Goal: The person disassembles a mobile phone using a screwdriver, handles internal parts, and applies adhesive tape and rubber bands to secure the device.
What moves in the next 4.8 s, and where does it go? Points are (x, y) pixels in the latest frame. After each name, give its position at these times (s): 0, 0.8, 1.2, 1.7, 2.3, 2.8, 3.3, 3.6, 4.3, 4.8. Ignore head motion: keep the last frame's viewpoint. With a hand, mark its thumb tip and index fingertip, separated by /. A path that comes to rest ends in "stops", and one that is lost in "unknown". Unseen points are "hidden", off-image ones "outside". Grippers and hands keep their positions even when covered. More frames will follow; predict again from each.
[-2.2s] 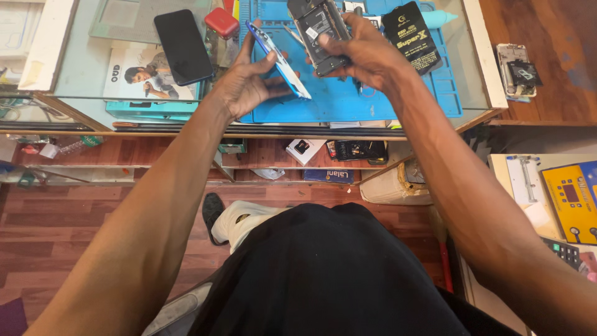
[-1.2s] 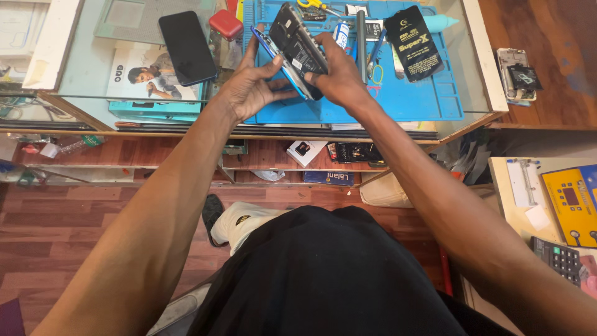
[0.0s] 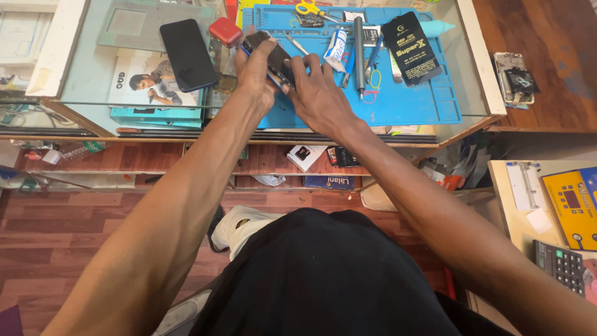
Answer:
black-screen smartphone: (274, 59) (287, 67) (290, 74) (288, 64) (285, 66) (290, 55) (297, 56) (293, 49) (287, 50) (284, 74)
blue phone back cover: (265, 71) (287, 67) (289, 59) (285, 49) (285, 53) (289, 39) (302, 44) (298, 39) (287, 50) (283, 59)
left hand: (274, 39)/(263, 38) (278, 47)/(273, 25) (278, 66)/(280, 55) (286, 60)/(287, 48) (263, 63)/(263, 49) (281, 64)/(280, 41) (297, 71)/(296, 48) (301, 61)/(299, 29) (287, 41)/(267, 15) (259, 64)/(257, 54)
right hand: (287, 91)/(289, 63) (302, 69)/(305, 59) (302, 72)/(304, 58) (291, 56)/(296, 38) (307, 66)/(312, 51) (308, 45)/(318, 27) (314, 37)/(320, 21) (312, 33)/(324, 19) (306, 54)/(313, 41) (303, 72)/(309, 56)

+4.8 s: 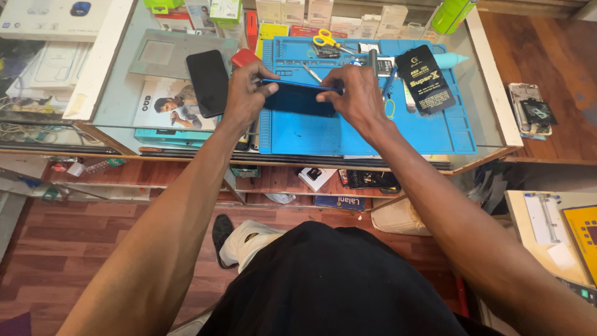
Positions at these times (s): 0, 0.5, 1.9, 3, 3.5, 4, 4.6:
black-screen smartphone: (299, 98) (299, 102) (235, 76) (235, 65) (257, 57) (261, 61) (270, 56)
blue phone back cover: (299, 85) (300, 89) (246, 65) (244, 55) (266, 50) (272, 52) (280, 43)
left hand: (277, 89)/(276, 80) (284, 96)/(282, 84) (239, 66)/(234, 60) (242, 58)/(237, 51) (261, 51)/(263, 46) (271, 58)/(263, 51) (281, 52)/(268, 45)
right hand: (317, 97)/(323, 83) (321, 104)/(327, 89) (289, 72)/(286, 64) (285, 61)/(282, 55) (293, 62)/(292, 50) (297, 70)/(297, 52) (304, 73)/(302, 60)

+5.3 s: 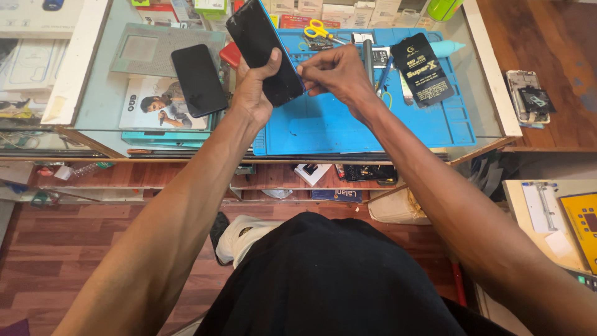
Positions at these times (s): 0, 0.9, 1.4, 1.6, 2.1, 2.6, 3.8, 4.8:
black-screen smartphone: (265, 51) (331, 77) (392, 115) (405, 111) (451, 99) (520, 121) outside (447, 70)
blue phone back cover: (278, 39) (332, 68) hidden hidden hidden hidden hidden hidden
bunch of colored rubber bands: hidden hidden hidden hidden hidden outside outside (507, 52)
left hand: (281, 51)/(268, 42) (278, 24)/(337, 58) (410, 84)/(422, 109) (424, 85)/(433, 103) (470, 58)/(486, 96) (560, 85)/(561, 120) outside (465, 29)/(481, 54)
right hand: (301, 69)/(299, 70) (370, 72)/(363, 62) (418, 83)/(423, 80) (437, 80)/(439, 81) (536, 55)/(528, 63) outside outside (512, 45)/(508, 47)

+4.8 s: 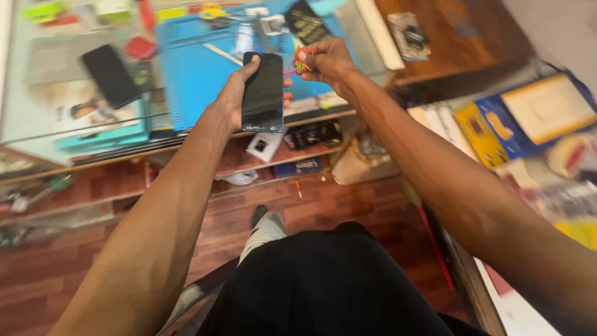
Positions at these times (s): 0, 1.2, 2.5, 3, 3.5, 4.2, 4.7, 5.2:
black-screen smartphone: (263, 92) (93, 167) (94, 167) (52, 161) (86, 167) (49, 183) (73, 187) (61, 183)
blue phone back cover: hidden hidden (116, 159) (69, 152) hidden hidden hidden hidden
bunch of colored rubber bands: (298, 63) (128, 143) (102, 163) stops
yellow-green rubber band: hidden hidden (115, 126) (88, 122) (90, 116) (47, 136) (112, 148) (74, 146)
left hand: (255, 56)/(281, 69) (66, 136)/(108, 139) (69, 141)/(108, 140) (1, 134)/(57, 115) (96, 142)/(106, 131) (31, 155)/(57, 142) (96, 166)/(120, 165) (81, 157)/(98, 156)
right hand: (300, 53)/(299, 55) (133, 119)/(128, 112) (117, 123)/(106, 115) (120, 102)/(116, 103) (74, 112)/(77, 104) (102, 102)/(110, 125) (90, 130)/(113, 136) (83, 134)/(103, 144)

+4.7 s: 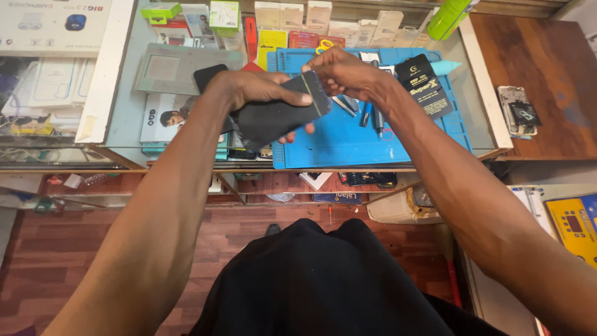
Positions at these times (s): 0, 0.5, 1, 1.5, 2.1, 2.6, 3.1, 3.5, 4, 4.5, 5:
black-screen smartphone: (280, 110) (266, 102) (267, 77) (301, 66) (288, 94) (290, 81) (305, 83) (280, 105) (284, 96) (289, 101) (290, 101)
blue phone back cover: hidden hidden hidden (301, 63) hidden hidden (305, 83) (290, 86) hidden hidden hidden
yellow-green rubber band: (311, 93) (290, 78) (289, 50) (315, 60) (310, 67) (311, 52) (304, 65) (298, 76) (292, 61) (299, 64) (292, 65)
left hand: (311, 102)/(313, 110) (295, 89)/(297, 94) (275, 48)/(288, 50) (311, 76)/(307, 51) (292, 47)/(313, 64) (290, 38)/(310, 51) (312, 91)/(301, 69) (306, 89)/(301, 77) (274, 49)/(308, 68) (284, 52)/(316, 73) (270, 62)/(296, 59)
right hand: (306, 70)/(318, 83) (304, 71)/(308, 87) (376, 25)/(347, 80) (337, 34)/(327, 47) (336, 32)/(329, 58) (367, 19)/(340, 55) (309, 76)/(309, 71) (315, 66)/(315, 61) (320, 78)/(317, 59) (323, 73)/(321, 63) (319, 67)/(317, 57)

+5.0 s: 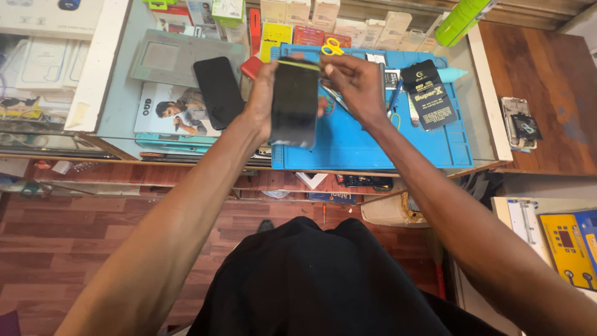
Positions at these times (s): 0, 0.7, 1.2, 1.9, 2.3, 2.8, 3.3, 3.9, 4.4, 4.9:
black-screen smartphone: (295, 101) (290, 87) (263, 75) (300, 84) (312, 87) (302, 96) (280, 83) (284, 103) (286, 80) (336, 60)
blue phone back cover: hidden hidden hidden (318, 82) (312, 61) (304, 69) hidden hidden hidden (338, 58)
yellow-green rubber band: (298, 64) (275, 125) (269, 114) (298, 129) (286, 125) (275, 128) (265, 124) (252, 123) (270, 123) (276, 128)
pink rubber band: hidden hidden (314, 99) (336, 76) (353, 56) (331, 64) (327, 52) (320, 83) (325, 56) (348, 57)
left hand: (277, 60)/(303, 58) (295, 84)/(311, 90) (263, 43)/(277, 52) (280, 44)/(319, 55) (333, 62)/(338, 70) (331, 78)/(334, 71) (282, 30)/(313, 52) (326, 80)/(316, 105) (291, 29)/(313, 52) (338, 72)/(327, 48)
right hand: (327, 68)/(325, 58) (326, 60)/(324, 57) (321, 105)/(313, 98) (358, 70)/(347, 69) (358, 39)/(353, 35) (327, 79)/(334, 82) (365, 76)/(355, 84) (330, 76)/(325, 88) (405, 36)/(368, 88) (354, 31)/(349, 45)

